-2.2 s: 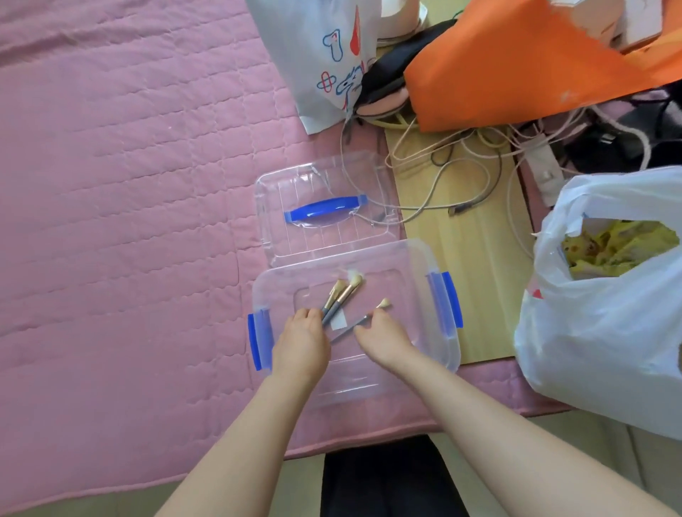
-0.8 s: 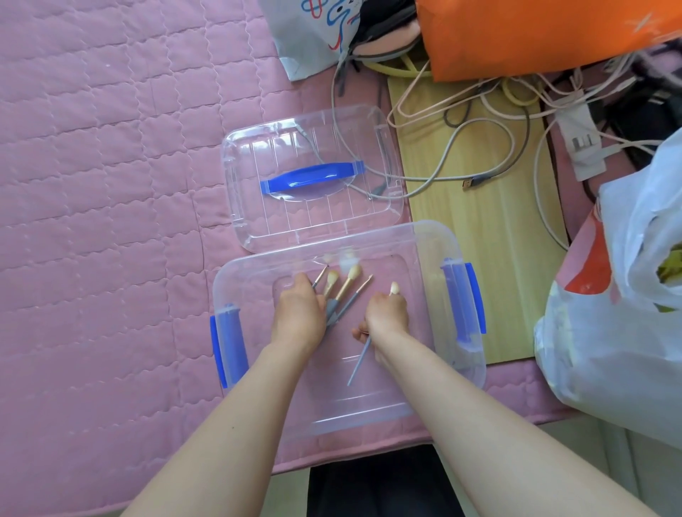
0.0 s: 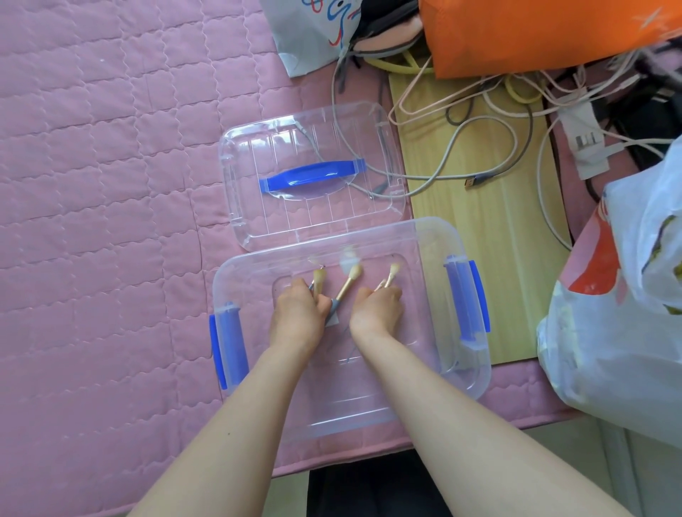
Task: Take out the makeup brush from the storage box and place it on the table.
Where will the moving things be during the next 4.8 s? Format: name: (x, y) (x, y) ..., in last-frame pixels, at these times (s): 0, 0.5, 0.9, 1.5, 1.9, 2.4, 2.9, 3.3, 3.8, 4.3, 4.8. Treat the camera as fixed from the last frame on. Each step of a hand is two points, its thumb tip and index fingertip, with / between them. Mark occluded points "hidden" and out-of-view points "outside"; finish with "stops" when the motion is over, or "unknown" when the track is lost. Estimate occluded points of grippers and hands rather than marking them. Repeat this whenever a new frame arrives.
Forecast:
bunch of grey-handled makeup brushes: (315, 295) (305, 297) (308, 314) (304, 424) hidden hidden hidden hidden hidden hidden hidden
bunch of grey-handled makeup brushes: (382, 298) (355, 295) (354, 304) (400, 373) hidden hidden hidden hidden hidden hidden hidden
left hand: (316, 298)/(308, 302) (307, 289)/(302, 302) (311, 308)/(309, 311) (312, 411)/(322, 419) unknown
right hand: (375, 292)/(381, 296) (339, 297)/(358, 299) (347, 298)/(356, 303) (384, 376)/(382, 388) unknown

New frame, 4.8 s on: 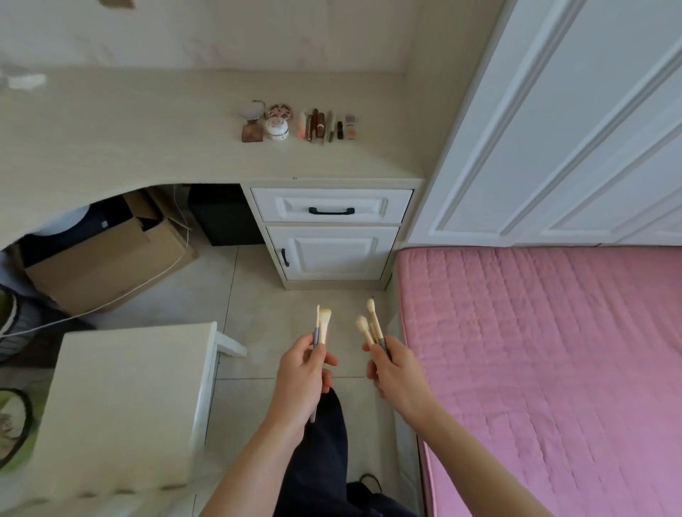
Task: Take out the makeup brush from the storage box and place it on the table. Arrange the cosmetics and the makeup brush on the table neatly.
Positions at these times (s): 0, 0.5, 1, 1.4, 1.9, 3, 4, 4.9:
bunch of grey-handled makeup brushes: (318, 341) (289, 212) (320, 149) (355, 122) (377, 126) (377, 132) hidden (363, 120)
bunch of grey-handled makeup brushes: (379, 343) (342, 226) (367, 158) (388, 130) (397, 131) (386, 134) stops
left hand: (322, 341)/(331, 333) (291, 216)/(301, 209) (319, 153)/(328, 150) (354, 120)/(362, 118) (377, 125)/(382, 123) (374, 129)/(370, 126) (328, 95)/(331, 97) (241, 110)/(238, 109)
right hand: (374, 345)/(363, 352) (338, 223)/(328, 227) (364, 157)/(354, 160) (385, 127)/(377, 129) (395, 122)/(390, 123) (393, 126)/(393, 128) (362, 102)/(362, 100) (262, 104)/(271, 101)

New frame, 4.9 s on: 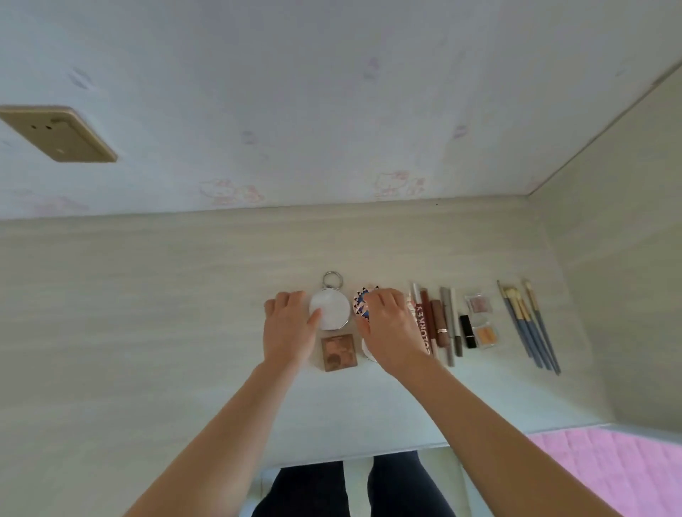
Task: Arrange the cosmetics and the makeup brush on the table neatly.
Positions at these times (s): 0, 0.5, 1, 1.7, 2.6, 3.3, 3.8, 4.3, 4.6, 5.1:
round white and silver compact with ring: (329, 309) (329, 307) (323, 312) (246, 318) (160, 324) (173, 317) (145, 377) (138, 396) (138, 395) (132, 397)
left hand: (315, 307)/(304, 295) (326, 309)/(312, 298) (325, 316)/(312, 309) (238, 312)/(236, 296) (166, 353)/(165, 304) (186, 347)/(175, 297) (161, 402)/(150, 347) (159, 413)/(139, 361) (159, 410)/(140, 359) (153, 411)/(144, 358)
right hand: (357, 311)/(364, 293) (335, 321)/(349, 285) (343, 318)/(344, 293) (274, 332)/(251, 299) (164, 337)/(175, 308) (165, 334)/(172, 295) (137, 395)/(143, 349) (127, 413)/(135, 369) (128, 410)/(139, 375) (121, 410)/(122, 371)

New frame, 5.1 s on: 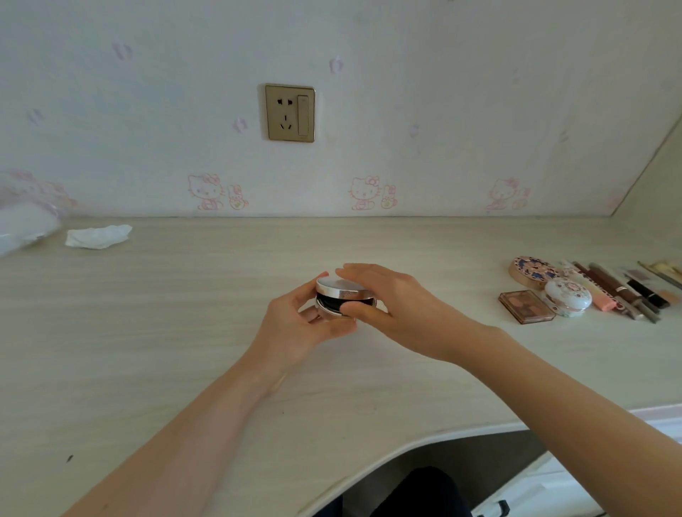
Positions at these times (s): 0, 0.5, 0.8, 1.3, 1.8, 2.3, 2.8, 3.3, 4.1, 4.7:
round white and silver compact with ring: (344, 297) (340, 315) (342, 326) (342, 328) (342, 323) (344, 317) (344, 315) (343, 314) (336, 303) (295, 250)
left hand: (357, 329)/(339, 277) (359, 354)/(333, 275) (358, 364)/(339, 279) (345, 352)/(324, 284) (346, 351)/(314, 293) (344, 342)/(343, 323) (340, 338)/(339, 322) (339, 339)/(334, 322) (340, 327)/(326, 289) (298, 268)/(290, 246)
right hand: (344, 299)/(334, 269) (353, 309)/(338, 288) (353, 329)/(342, 304) (353, 329)/(341, 310) (351, 292)/(337, 291) (348, 284)/(336, 285) (346, 278)/(337, 285) (349, 286)/(332, 280) (340, 326)/(361, 268) (302, 264)/(322, 224)

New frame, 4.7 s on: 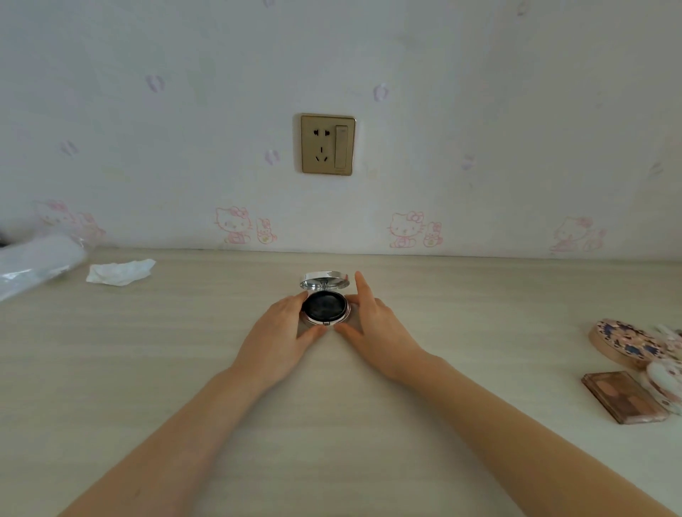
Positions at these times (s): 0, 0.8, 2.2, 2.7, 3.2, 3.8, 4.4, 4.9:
round white and silver compact with ring: (325, 302) (317, 283) stops
rose-gold compact with blue patterned lid: (626, 343) (626, 343) (626, 343) (621, 333) (622, 330) (578, 319) (454, 343) (375, 372)
left hand: (327, 322)/(319, 294) (316, 303)/(304, 279) (575, 358)/(571, 345) (639, 340)/(588, 335) (642, 355)/(589, 316) (578, 338)/(537, 277) (448, 356)/(435, 315) (391, 421)/(362, 347)
right hand: (333, 318)/(357, 270) (331, 300)/(347, 265) outside/(674, 341) (647, 331)/(676, 351) (647, 322)/(645, 319) (605, 308)/(598, 291) (482, 335)/(477, 314) (405, 367)/(395, 357)

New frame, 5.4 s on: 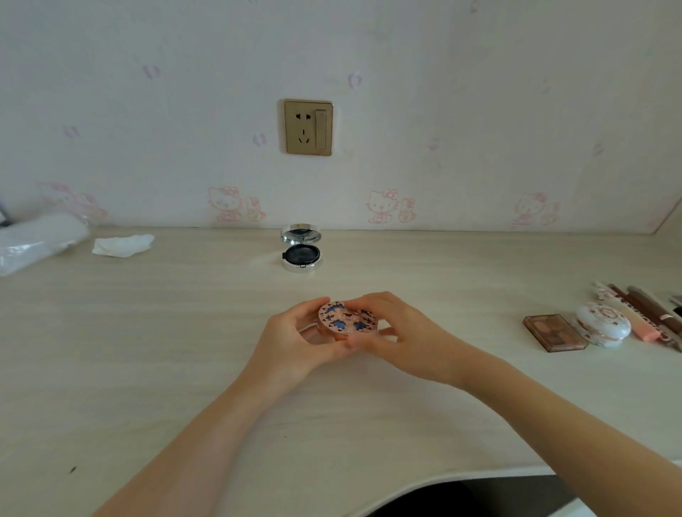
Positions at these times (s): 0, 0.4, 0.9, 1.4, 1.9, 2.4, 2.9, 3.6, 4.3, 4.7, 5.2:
rose-gold compact with blue patterned lid: (347, 320) (350, 325) (353, 327) (355, 335) (353, 334) (354, 331) (353, 331) (354, 330) (363, 279) (358, 259) (357, 250)
left hand: (358, 353)/(332, 302) (355, 361)/(335, 304) (361, 364)/(335, 300) (368, 366)/(330, 288) (361, 362)/(326, 291) (361, 362)/(329, 293) (368, 363)/(331, 306) (359, 355)/(353, 319) (365, 296)/(365, 282) (358, 271)/(350, 255) (354, 261)/(345, 244)
right hand: (349, 335)/(342, 304) (356, 344)/(342, 309) (361, 339)/(346, 309) (365, 346)/(348, 313) (362, 308)/(350, 313) (361, 285)/(354, 305) (369, 290)/(362, 287) (359, 356)/(361, 318) (369, 296)/(369, 270) (368, 274)/(366, 254) (366, 264)/(364, 247)

